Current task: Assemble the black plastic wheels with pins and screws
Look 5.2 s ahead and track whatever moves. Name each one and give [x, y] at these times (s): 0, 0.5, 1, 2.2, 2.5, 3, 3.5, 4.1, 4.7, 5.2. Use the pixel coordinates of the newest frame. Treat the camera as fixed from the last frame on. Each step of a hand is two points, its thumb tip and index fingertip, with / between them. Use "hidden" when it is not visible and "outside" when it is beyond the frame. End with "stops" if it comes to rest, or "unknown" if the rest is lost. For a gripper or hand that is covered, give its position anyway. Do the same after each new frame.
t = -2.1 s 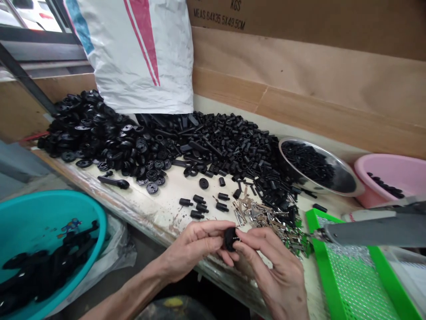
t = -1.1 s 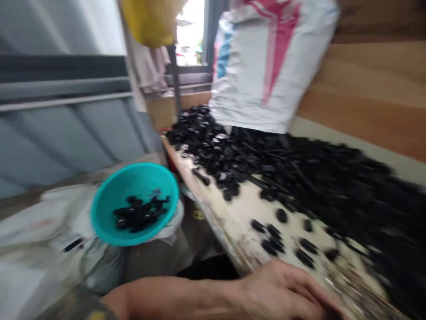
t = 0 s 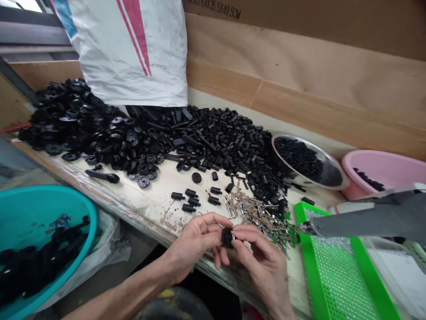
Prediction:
black plastic wheel with metal pin: [227, 236] [229, 240] [247, 237] [255, 241] [243, 239] [227, 230] [238, 229] [224, 219] [220, 222] [219, 224]
black plastic stem piece: hidden hidden hidden [221, 234] [220, 233] [212, 223] [210, 217] [213, 230] [210, 235] [213, 238]
right hand: [237, 240]/[233, 238] [236, 241]/[233, 240] [257, 240]/[255, 237] [263, 246]/[264, 247] [251, 241]/[250, 243] [235, 232]/[234, 234] [243, 229]/[244, 230] [230, 217]/[230, 218] [225, 220]/[225, 223] [225, 220]/[224, 222]

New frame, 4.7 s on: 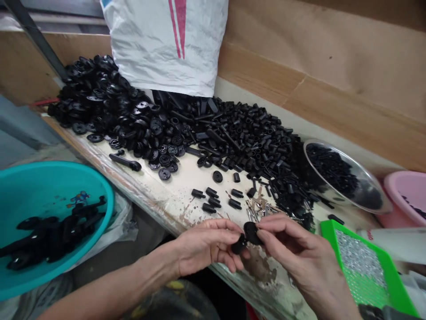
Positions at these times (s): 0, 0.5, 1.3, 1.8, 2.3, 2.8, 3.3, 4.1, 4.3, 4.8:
black plastic wheel with metal pin: [252, 233] [250, 234] [260, 248] [262, 249] [263, 247] [260, 248] [259, 249] [260, 249] [260, 250] [262, 247]
black plastic stem piece: [239, 244] [242, 248] [248, 261] [253, 264] [257, 265] [252, 264] [248, 261] [250, 261] [251, 263] [253, 257]
left hand: [241, 237]/[244, 238] [247, 243]/[251, 243] [253, 253]/[258, 256] [261, 258]/[264, 260] [264, 254]/[269, 268] [263, 257]/[269, 271] [258, 255]/[264, 268] [252, 254]/[264, 264] [257, 259]/[263, 266] [255, 249]/[266, 259]
right hand: [259, 231]/[258, 234] [258, 231]/[255, 233] [266, 246]/[263, 245] [269, 246]/[265, 241] [269, 243]/[260, 236] [265, 244]/[256, 242] [266, 245]/[260, 243] [269, 254]/[261, 247] [267, 254]/[260, 242] [269, 250]/[262, 239]

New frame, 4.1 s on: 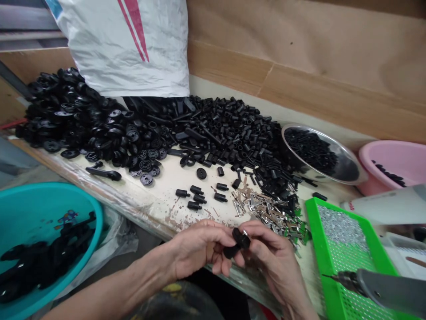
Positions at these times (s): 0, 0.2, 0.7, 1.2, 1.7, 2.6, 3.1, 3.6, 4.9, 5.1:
black plastic wheel with metal pin: [241, 238] [241, 239] [243, 236] [243, 240] [246, 246] [248, 250] [254, 313] outside [200, 248] [210, 239]
black plastic stem piece: [231, 251] [231, 253] [235, 247] [235, 247] [236, 241] [237, 250] [239, 315] outside [191, 248] [199, 236]
left hand: [232, 244]/[244, 251] [237, 248]/[243, 253] [236, 238]/[247, 247] [242, 242]/[252, 249] [238, 243]/[240, 237] [244, 253]/[241, 250] outside/[247, 319] outside [191, 240]/[197, 245] [201, 237]/[206, 239]
right hand: [248, 241]/[242, 236] [247, 242]/[241, 231] [250, 237]/[243, 228] [250, 248]/[244, 233] [249, 253]/[245, 232] [255, 257]/[247, 238] [263, 319]/[258, 295] outside [212, 254]/[195, 237] [220, 247]/[207, 227]

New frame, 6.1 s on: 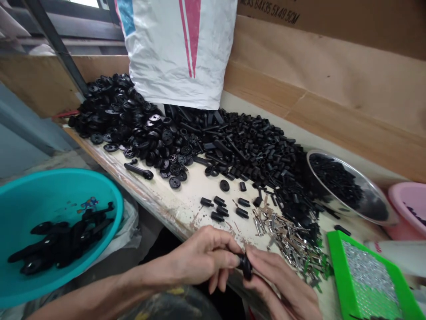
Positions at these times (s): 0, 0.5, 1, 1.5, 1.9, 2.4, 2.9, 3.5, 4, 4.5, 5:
black plastic wheel with metal pin: [246, 266] [251, 265] [254, 255] [254, 258] [254, 268] [257, 257] [268, 259] [262, 260] [261, 267] [259, 257] [258, 258]
black plastic stem piece: [239, 262] [242, 262] [245, 251] [246, 255] [243, 263] [247, 252] [254, 254] [253, 258] [250, 264] [250, 253] [250, 255]
left hand: [240, 261]/[244, 263] [244, 255]/[247, 263] [247, 251]/[248, 267] [246, 253]/[248, 261] [249, 252]/[246, 278] [250, 255]/[252, 263] [253, 260]/[268, 256] [259, 253]/[259, 264] [257, 250]/[254, 266] [248, 257]/[252, 266] [256, 250]/[251, 254]
right hand: [252, 278]/[246, 258] [254, 277]/[250, 255] [255, 265]/[252, 244] [255, 265]/[251, 244] [257, 275]/[251, 256] [259, 267]/[255, 244] [267, 266]/[267, 244] [263, 270]/[261, 246] [261, 275]/[260, 253] [257, 266]/[257, 245] [256, 267]/[257, 245]

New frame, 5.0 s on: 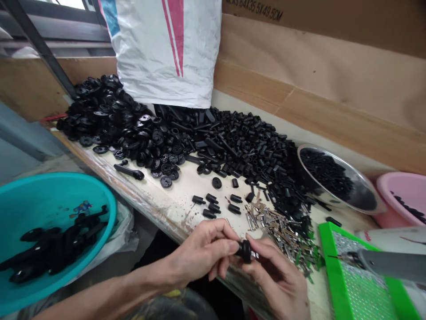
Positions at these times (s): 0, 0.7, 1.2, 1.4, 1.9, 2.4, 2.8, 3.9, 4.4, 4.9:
black plastic wheel with metal pin: [246, 252] [248, 251] [243, 243] [243, 243] [239, 245] [239, 243] [236, 248] [240, 243] [237, 239] [240, 246]
black plastic stem piece: [238, 249] [240, 250] [235, 248] [235, 248] [228, 252] [228, 254] [229, 247] [230, 240] [230, 236] [229, 242]
left hand: [242, 243]/[238, 248] [245, 244]/[244, 248] [239, 241]/[238, 242] [240, 245]/[237, 243] [234, 245]/[236, 248] [237, 242]/[235, 253] [235, 246]/[234, 246] [235, 242]/[232, 245] [229, 233]/[232, 240] [229, 246]/[239, 250]
right hand: [245, 260]/[245, 239] [247, 259]/[246, 237] [247, 253]/[240, 231] [248, 251]/[242, 229] [243, 255]/[238, 232] [243, 249]/[237, 231] [238, 256]/[233, 235] [240, 252]/[239, 230] [238, 248]/[236, 226] [238, 253]/[239, 232]

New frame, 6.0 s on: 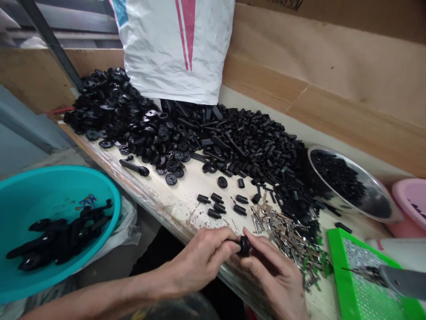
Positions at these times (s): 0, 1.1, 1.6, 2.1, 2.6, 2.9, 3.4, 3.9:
black plastic wheel with metal pin: [244, 247] [245, 258] [252, 252] [254, 241] [255, 241] [257, 248] [264, 253] [256, 246]
black plastic stem piece: [236, 244] [234, 256] [239, 254] [230, 251] [238, 240] [241, 231] [250, 247] [244, 241]
left hand: [238, 243]/[240, 256] [237, 239]/[238, 271] [244, 240]/[245, 271] [240, 239]/[245, 250] [242, 238]/[241, 253] [244, 234]/[238, 246] [265, 255]/[265, 261] [253, 249]/[258, 245]
right hand: [244, 257]/[244, 234] [247, 266]/[245, 245] [252, 260]/[255, 240] [256, 249]/[256, 234] [260, 253]/[260, 240] [258, 256]/[256, 244] [273, 259]/[269, 246] [263, 251]/[257, 247]

